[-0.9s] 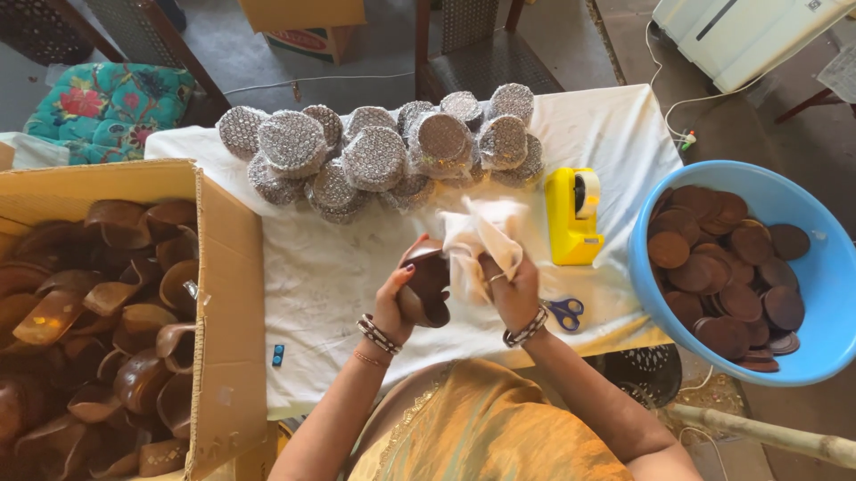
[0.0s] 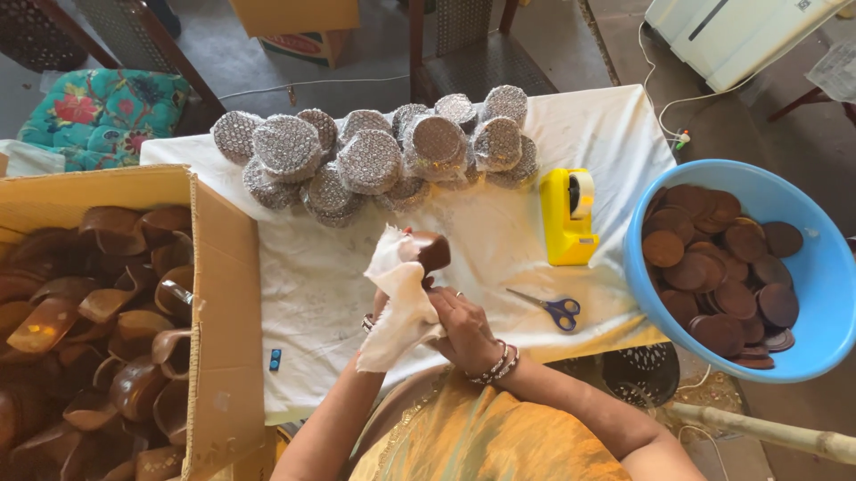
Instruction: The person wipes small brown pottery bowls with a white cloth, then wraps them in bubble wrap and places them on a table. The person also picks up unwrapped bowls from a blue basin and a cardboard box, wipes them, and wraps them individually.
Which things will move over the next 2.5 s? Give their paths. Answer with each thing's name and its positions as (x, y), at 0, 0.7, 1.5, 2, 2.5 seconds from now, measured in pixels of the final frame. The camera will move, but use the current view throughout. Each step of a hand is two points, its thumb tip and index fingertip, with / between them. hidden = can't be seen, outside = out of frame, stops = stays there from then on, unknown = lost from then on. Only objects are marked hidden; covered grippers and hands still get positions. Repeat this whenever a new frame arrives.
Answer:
small brown bowl: (428, 258) (431, 318) (434, 289) (442, 320) (415, 285)
white cloth: (399, 301) (435, 278) (462, 256) (436, 272) (443, 262)
left hand: (399, 274)/(414, 256) (417, 291)/(429, 276) (417, 276)/(434, 249) (436, 294)/(445, 270) (408, 276)/(413, 241)
right hand: (431, 329)/(425, 294) (450, 280)/(451, 249) (478, 271)/(475, 253) (456, 283)/(453, 253) (451, 299)/(469, 262)

